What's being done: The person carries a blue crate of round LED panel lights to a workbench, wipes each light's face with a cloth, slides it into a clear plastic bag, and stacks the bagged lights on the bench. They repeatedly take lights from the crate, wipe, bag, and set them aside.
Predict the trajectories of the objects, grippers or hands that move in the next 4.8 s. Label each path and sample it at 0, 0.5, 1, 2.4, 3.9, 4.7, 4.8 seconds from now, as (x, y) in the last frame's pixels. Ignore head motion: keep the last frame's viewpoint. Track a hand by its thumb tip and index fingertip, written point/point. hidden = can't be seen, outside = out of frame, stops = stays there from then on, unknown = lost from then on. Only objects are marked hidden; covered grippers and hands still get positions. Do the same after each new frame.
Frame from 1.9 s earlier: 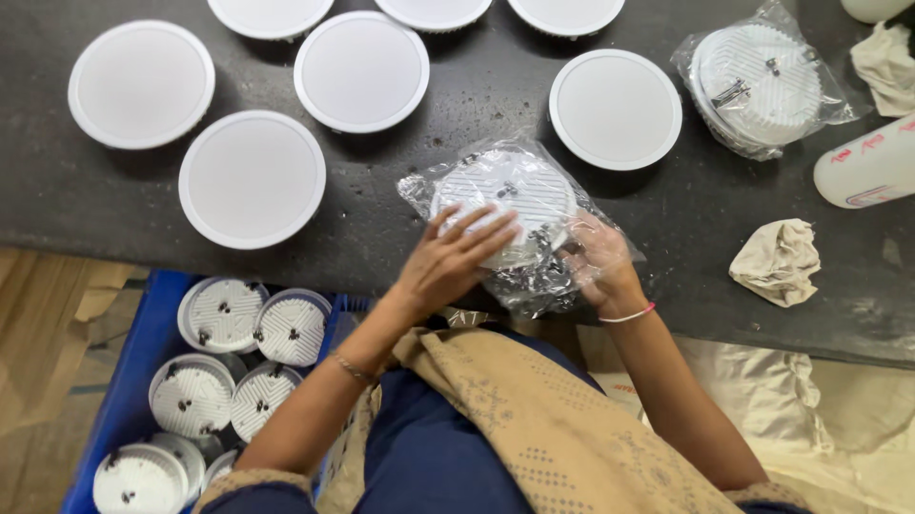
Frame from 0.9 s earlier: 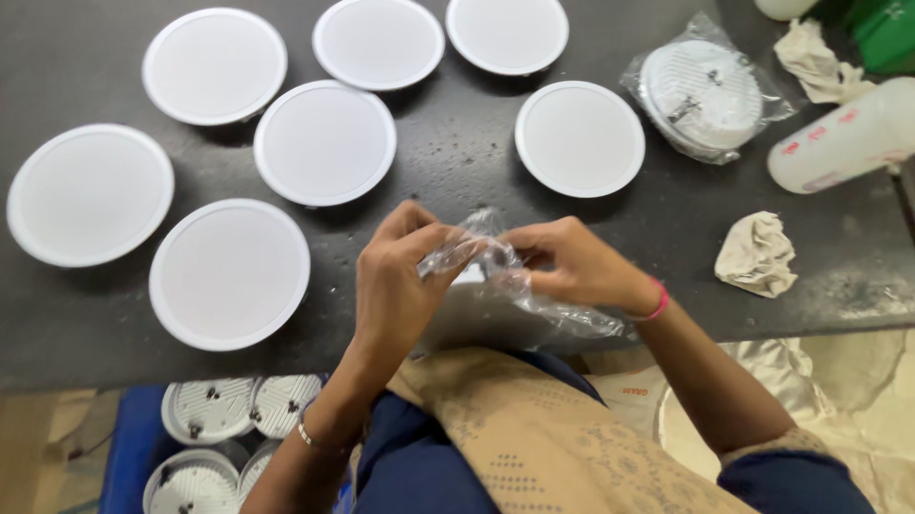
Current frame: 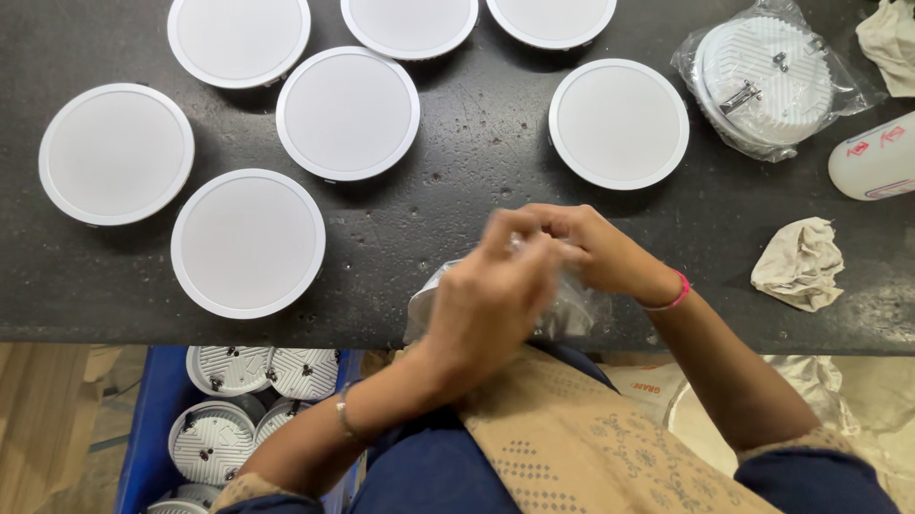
round white LED panel light: (479, 303) (521, 302) (538, 290) (778, 145) (818, 145) stops
clear plastic bag: (515, 297) (531, 292) (542, 287) (778, 140) (814, 142) stops
stack of bagged LED lights: (765, 80) (765, 80) (765, 80) (747, 8) (765, 12) stops
crumpled off-white cloth: (799, 264) (799, 264) (799, 264) (799, 264) (634, 156) (623, 172) (567, 207)
round white LED panel light: (618, 123) (618, 123) (618, 123) (618, 123) (604, 146) (606, 139) (607, 139)
left hand: (553, 265)/(548, 249) (497, 266)/(506, 253) (488, 252)/(488, 197) (701, 60)/(777, 41) (543, 181)/(527, 141) (556, 182)/(540, 139) (555, 176)/(546, 134)
right hand: (525, 248)/(502, 237) (521, 242)/(506, 239) (564, 270)/(571, 242) (788, 200)/(791, 204) (614, 181)/(628, 143) (623, 195)/(618, 154) (593, 232)/(570, 204)

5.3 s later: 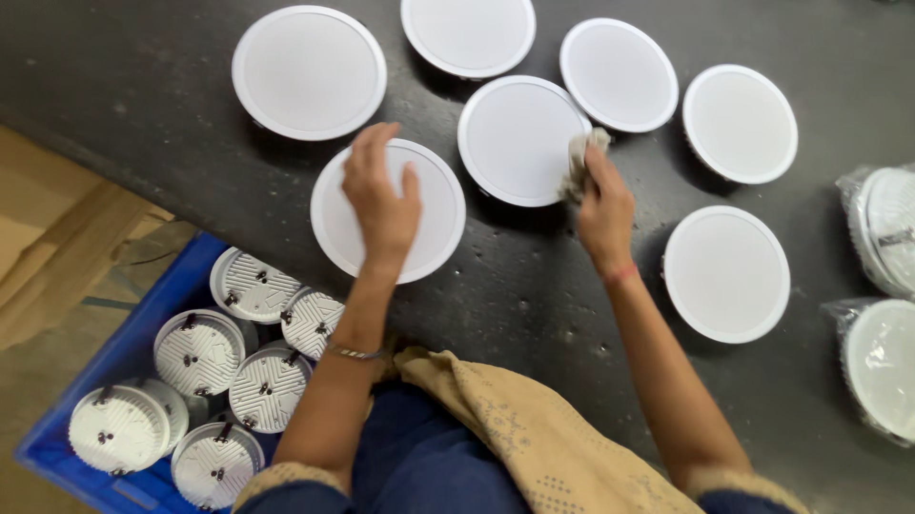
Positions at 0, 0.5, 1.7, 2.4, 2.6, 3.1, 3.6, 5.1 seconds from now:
crumpled off-white cloth: (583, 164) (501, 203) (385, 282) (345, 35) (297, 139) (456, 102) (513, 3) (584, 236)
left hand: (411, 170)/(394, 129) (297, 238)/(287, 215) (335, 237)/(338, 213) (301, 143)/(274, 113) (260, 130)/(276, 115) (281, 130)/(266, 106) (283, 132)/(268, 110) (261, 133)/(250, 111)
right hand: (591, 177)/(585, 151) (525, 218)/(493, 202) (409, 308)/(362, 291) (335, 74)/(309, 27) (319, 151)/(284, 129) (482, 103)/(467, 81) outside (604, 241)/(587, 215)

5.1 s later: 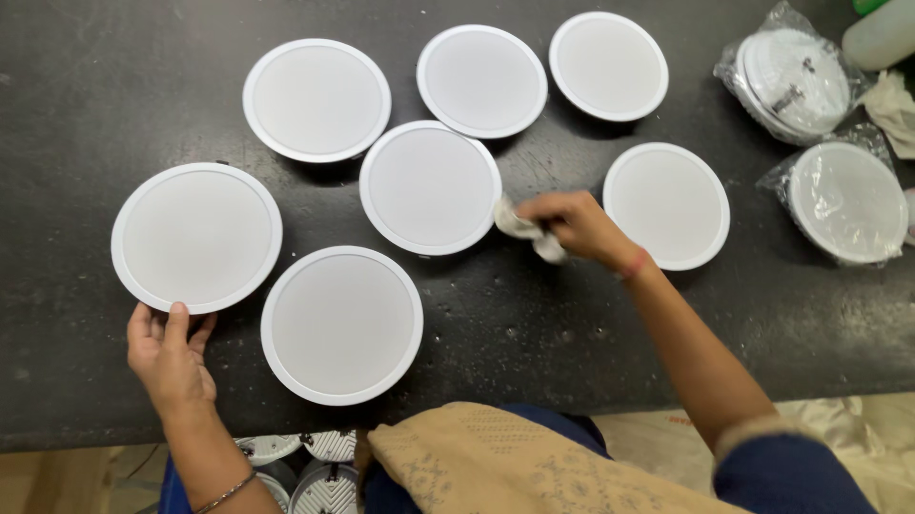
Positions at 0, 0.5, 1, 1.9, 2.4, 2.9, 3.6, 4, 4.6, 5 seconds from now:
crumpled off-white cloth: (528, 228) (750, 285) (805, 288) stops
clear plastic bag: hidden hidden hidden hidden hidden hidden (688, 238) (464, 293) (490, 241) (552, 239)
bunch of clear plastic bags: hidden hidden hidden hidden hidden (776, 428) (765, 403) (628, 389) (630, 384) (667, 384)
right hand: (547, 229)/(520, 215) (804, 302)/(785, 273) (728, 478)/(745, 460) (678, 505)/(666, 502) (712, 464)/(705, 457) (799, 483)/(798, 472) (807, 438)/(825, 430) (625, 437)/(598, 420) (633, 391)/(596, 377) (643, 170)/(646, 135)

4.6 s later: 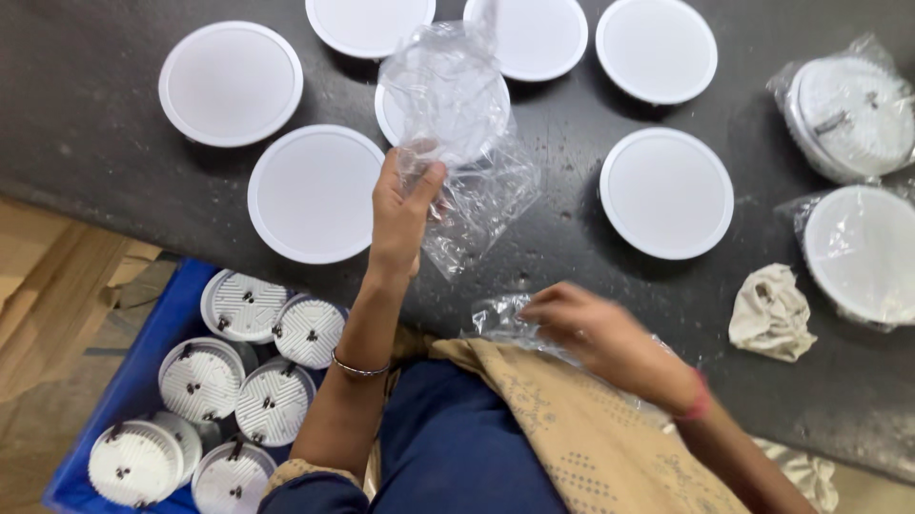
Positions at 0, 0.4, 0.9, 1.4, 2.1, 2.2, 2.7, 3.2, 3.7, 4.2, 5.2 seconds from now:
round white LED panel light: (666, 193) (666, 193) (666, 193) (666, 193) (665, 191) (669, 192) (780, 252) (660, 286) (662, 264) (650, 274) (656, 216)
clear plastic bag: (460, 150) (522, 170) (572, 175) (589, 172) (564, 130) (574, 151) (587, 192) (593, 186) (674, 173) (636, 219) (664, 230)
bunch of clear plastic bags: (550, 331) (593, 343) stops
left hand: (441, 165)/(435, 143) (487, 190)/(454, 115) (496, 238)/(484, 113) (541, 270)/(571, 220) (530, 194)/(540, 183) (562, 209)/(576, 203) (646, 200)/(673, 188) (667, 257)/(685, 222) (690, 280)/(707, 253) (712, 322)/(729, 300) (636, 310)/(612, 329)
right hand: (552, 338)/(522, 315) (627, 123)/(640, 88) (711, 85)/(716, 83) (676, 84)/(674, 84) (607, 244)/(631, 204) (620, 239)/(638, 208) (874, 312)/(855, 299) (694, 362)/(696, 324) (667, 332)/(670, 298) (661, 344)/(669, 309) (649, 267)/(635, 256)

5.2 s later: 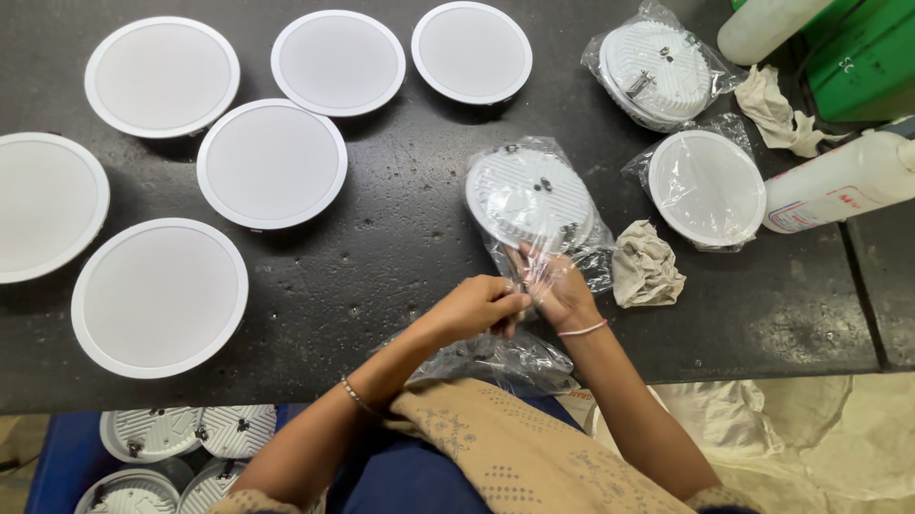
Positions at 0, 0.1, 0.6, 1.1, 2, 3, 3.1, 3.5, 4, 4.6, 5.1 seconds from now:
round white LED panel light: (530, 200) (523, 197) (513, 182) (499, 284) (452, 307) (497, 323) (500, 326) (622, 185) (706, 179) stops
clear plastic bag: (535, 214) (530, 216) (527, 203) (512, 260) (480, 299) (502, 313) (506, 317) (629, 189) (701, 181) stops
clear plastic bag: hidden hidden hidden hidden hidden hidden hidden hidden hidden (382, 254) (408, 207)
bunch of clear plastic bags: (486, 363) (486, 363) (486, 363) (486, 363) (486, 363) (486, 363) (486, 363) (486, 363) (486, 363) (456, 395) (489, 350)
left hand: (528, 300)/(514, 324) (519, 303)/(507, 327) (489, 215)/(516, 189) (468, 253)/(462, 240) (550, 299)/(498, 229) (450, 291)/(477, 270) (470, 288)/(479, 268) (374, 228)/(358, 188) (479, 358)/(481, 307) (344, 218)/(358, 227) (345, 169)/(363, 185)
right hand: (538, 250)/(525, 242) (525, 245)/(518, 239) (541, 246)/(513, 239) (561, 239)/(532, 232) (498, 267)/(502, 264) (488, 284)/(467, 254) (486, 295)/(471, 265) (650, 260)/(667, 194) (678, 224)/(687, 180) (542, 407)/(515, 368) (514, 137)/(504, 147)

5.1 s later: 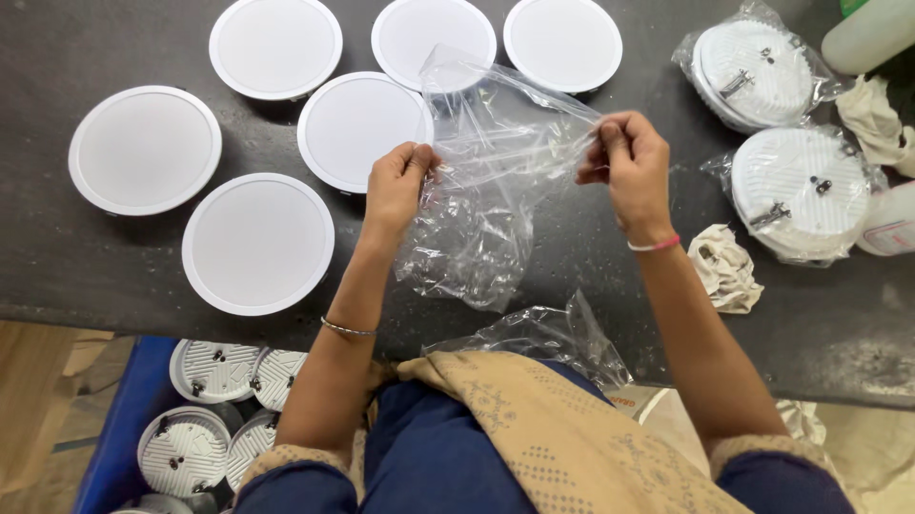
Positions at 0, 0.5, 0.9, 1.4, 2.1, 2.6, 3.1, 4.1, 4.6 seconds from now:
round white LED panel light: (562, 41) (562, 41) (562, 41) (562, 41) (563, 41) (698, 127) (611, 241) (564, 203) (542, 180)
clear plastic bag: (486, 186) (480, 161) (499, 171) (517, 191) (528, 194) (506, 166) (501, 169) (538, 170) (556, 191)
left hand: (432, 143)/(445, 161) (425, 146)/(431, 148) (506, 234)/(518, 191) (553, 236)/(582, 230) (549, 236)/(560, 222) (557, 205)/(593, 159) (582, 224)/(605, 173) (629, 249)/(658, 199) (498, 218)/(557, 177)
right hand: (602, 125)/(589, 135) (545, 186)/(539, 186) (565, 186)/(558, 181) (563, 223)/(567, 178) (567, 93)/(562, 59) (792, 106)/(784, 119) (687, 240)/(669, 235) (625, 241)/(611, 226) (594, 216)/(581, 201)

